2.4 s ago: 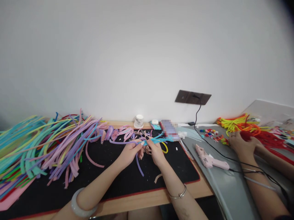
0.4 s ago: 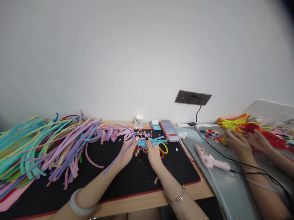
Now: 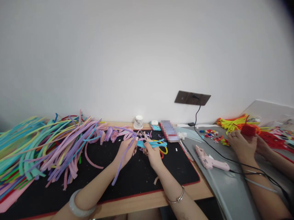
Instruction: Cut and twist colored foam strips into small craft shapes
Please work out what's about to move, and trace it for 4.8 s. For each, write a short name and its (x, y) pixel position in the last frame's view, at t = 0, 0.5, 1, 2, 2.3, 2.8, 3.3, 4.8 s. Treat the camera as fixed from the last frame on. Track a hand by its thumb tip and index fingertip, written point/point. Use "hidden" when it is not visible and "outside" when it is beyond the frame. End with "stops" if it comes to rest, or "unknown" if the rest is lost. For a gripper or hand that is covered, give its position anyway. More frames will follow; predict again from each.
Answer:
blue and purple pipe cleaner bundle: (142, 144) (141, 146) (140, 143) (129, 138) (140, 154) (140, 154) (136, 147) (138, 153)
left hand: (139, 139)/(136, 149) (140, 140)/(137, 152) (136, 136)/(134, 149) (133, 134)/(131, 143) (145, 148)/(139, 156) (142, 145)/(142, 147) (135, 136)/(133, 144) (142, 142)/(138, 149)
right hand: (145, 141)/(147, 149) (143, 142)/(145, 149) (146, 140)/(147, 148) (157, 135)/(151, 138) (146, 139)/(146, 137) (143, 142)/(143, 142) (145, 142)/(148, 145) (138, 150)/(140, 152)

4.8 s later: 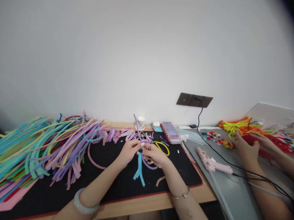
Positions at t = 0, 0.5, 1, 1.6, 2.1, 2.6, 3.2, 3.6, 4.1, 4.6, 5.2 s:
blue and purple pipe cleaner bundle: (140, 155) (140, 155) (146, 151) (145, 154) (145, 152) (144, 154) (142, 154) (143, 154) stops
left hand: (144, 143)/(141, 151) (142, 142)/(140, 149) (141, 141)/(141, 148) (138, 143)/(137, 148) (140, 143)/(141, 146) (140, 144)/(141, 145) (140, 140)/(136, 148) (141, 143)/(140, 146) (142, 141)/(141, 144) (142, 139)/(138, 144) (142, 143)/(140, 146)
right hand: (140, 151)/(142, 153) (139, 151)/(138, 156) (143, 144)/(143, 150) (141, 148)/(142, 155) (141, 147)/(142, 154) (140, 148)/(140, 156) (140, 149)/(138, 156) (140, 148)/(139, 156) (141, 146)/(140, 153) (140, 147)/(138, 154) (139, 149)/(139, 154)

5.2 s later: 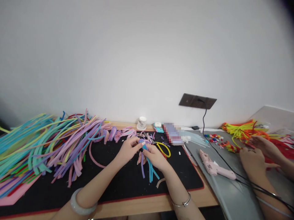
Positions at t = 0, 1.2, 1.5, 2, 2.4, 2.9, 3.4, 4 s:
blue and purple pipe cleaner bundle: (145, 153) (144, 155) (145, 153) (143, 153) (143, 153) (134, 147) (140, 154) (140, 154)
left hand: (143, 143)/(141, 146) (139, 143)/(139, 147) (141, 143)/(141, 145) (141, 143)/(136, 150) (147, 146)/(150, 148) (140, 138)/(139, 144) (148, 149)/(145, 155) (147, 152)/(144, 158)
right hand: (141, 149)/(140, 155) (140, 152)/(140, 155) (140, 149)/(142, 154) (140, 151)/(139, 159) (139, 149)/(137, 158) (149, 141)/(148, 146) (146, 144)/(148, 152) (146, 144)/(147, 151)

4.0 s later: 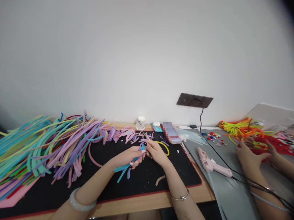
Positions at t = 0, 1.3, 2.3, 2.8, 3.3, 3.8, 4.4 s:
blue and purple pipe cleaner bundle: (139, 153) (141, 156) (143, 153) (136, 145) (141, 161) (142, 156) (140, 155)
left hand: (146, 151)/(143, 157) (141, 147)/(142, 146) (140, 145)/(140, 146) (132, 138)/(132, 139) (141, 153)/(141, 154) (140, 146)/(139, 148) (142, 146)/(139, 153)
right hand: (145, 144)/(146, 150) (143, 151)/(144, 147) (144, 146)/(145, 149) (148, 147)/(150, 151) (145, 150)/(147, 153) (142, 152)/(148, 158) (140, 148)/(142, 154)

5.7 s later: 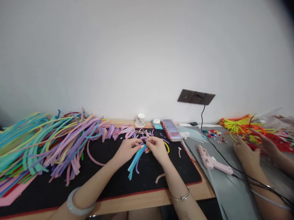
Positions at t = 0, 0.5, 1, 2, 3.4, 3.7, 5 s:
blue and purple pipe cleaner bundle: (139, 153) (143, 153) (153, 144) (142, 153) (146, 150) stops
left hand: (143, 146)/(143, 143) (145, 146)/(142, 149) (138, 182)/(132, 185) (149, 153)/(146, 158) (150, 153)/(145, 160) (150, 154)/(146, 160) (147, 145)/(144, 152)
right hand: (145, 142)/(145, 143) (146, 142)/(147, 143) (159, 133)/(158, 134) (148, 141)/(147, 141) (153, 135)/(148, 140) (152, 135)/(149, 138) (147, 139)/(150, 144)

